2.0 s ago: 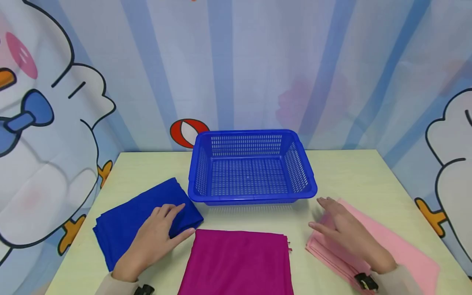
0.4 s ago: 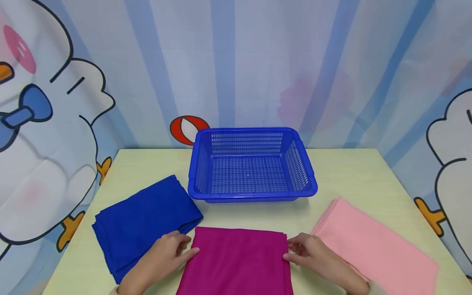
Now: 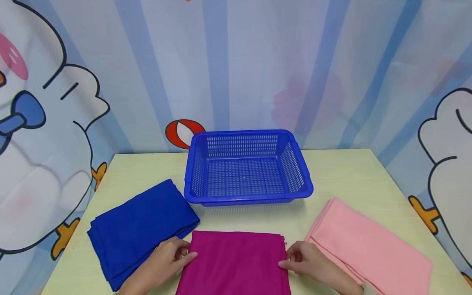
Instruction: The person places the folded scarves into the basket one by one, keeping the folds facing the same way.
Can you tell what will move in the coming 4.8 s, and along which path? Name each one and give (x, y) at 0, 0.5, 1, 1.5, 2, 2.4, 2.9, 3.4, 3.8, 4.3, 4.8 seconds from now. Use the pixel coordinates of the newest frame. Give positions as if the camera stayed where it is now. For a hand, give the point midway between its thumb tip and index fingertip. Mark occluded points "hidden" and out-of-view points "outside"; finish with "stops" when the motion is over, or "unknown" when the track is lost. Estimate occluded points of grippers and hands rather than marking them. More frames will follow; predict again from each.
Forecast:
folded magenta scarf: (235, 265) (236, 264) (235, 266) (235, 266) (236, 266) (236, 265) (237, 261) (238, 253) (239, 244) (241, 228) (242, 217)
left hand: (198, 244) (200, 246) (200, 246) (200, 244) (201, 241) (201, 239) (199, 236) (197, 227) (197, 214) (197, 198) (199, 190)
right hand: (279, 254) (275, 259) (273, 257) (277, 258) (280, 260) (274, 256) (275, 249) (280, 234) (282, 222) (284, 203) (284, 193)

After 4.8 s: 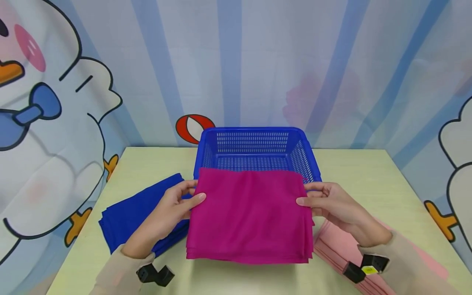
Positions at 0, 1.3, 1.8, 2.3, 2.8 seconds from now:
folded magenta scarf: (250, 215) (254, 177) (255, 167) (255, 161) (255, 159)
left hand: (207, 186) (211, 156) (213, 147) (215, 141) (217, 138)
right hand: (293, 192) (292, 156) (290, 145) (289, 139) (287, 138)

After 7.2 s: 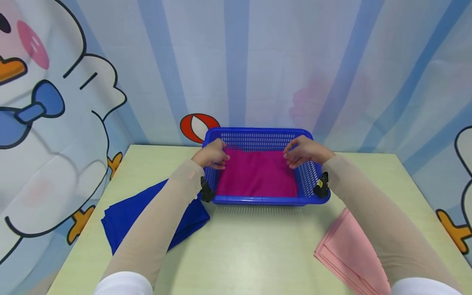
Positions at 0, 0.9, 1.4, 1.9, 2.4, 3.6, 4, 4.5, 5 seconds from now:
left hand: (229, 152) (235, 152) (231, 149) (227, 148) (220, 149) (185, 160) (175, 168) (162, 178) (149, 187)
right hand: (280, 155) (278, 156) (273, 155) (264, 157) (258, 161) (239, 173) (226, 181) (209, 196) (192, 209)

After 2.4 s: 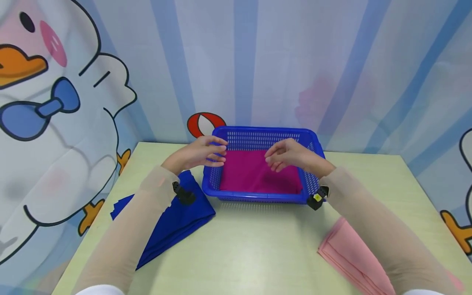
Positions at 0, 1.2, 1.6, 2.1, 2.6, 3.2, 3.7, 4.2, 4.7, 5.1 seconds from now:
left hand: (226, 147) (192, 157) (183, 165) (170, 174) (157, 182) (146, 193) (143, 194) (136, 198) (128, 205) (125, 210)
right hand: (263, 159) (245, 170) (233, 177) (216, 192) (199, 204) (191, 200) (194, 193) (199, 188) stops

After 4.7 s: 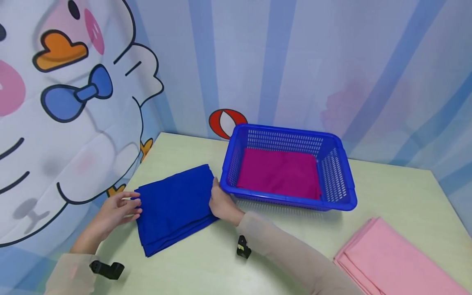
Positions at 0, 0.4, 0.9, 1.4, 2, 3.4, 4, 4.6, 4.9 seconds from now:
left hand: (148, 193) (144, 197) (143, 205) (147, 209) (150, 204) (148, 200) (150, 199) (149, 194) (148, 194)

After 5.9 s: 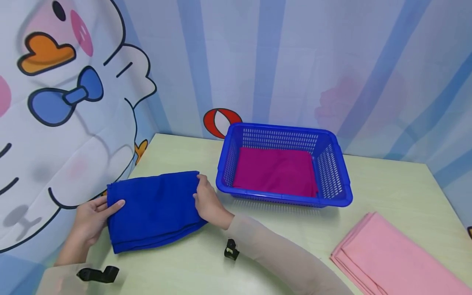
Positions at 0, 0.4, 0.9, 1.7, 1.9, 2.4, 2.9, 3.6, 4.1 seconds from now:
folded blue scarf: (154, 210) (149, 210) (146, 208) (152, 196) (158, 191) (179, 176) (205, 162) (228, 153) (244, 149)
left hand: (130, 193) (121, 193) (117, 190) (120, 176) (124, 171) (143, 156) (168, 143) (192, 132) (208, 127)
right hand: (199, 181) (192, 183) (190, 181) (203, 168) (208, 164) (227, 154) (249, 144) (271, 136) (285, 132)

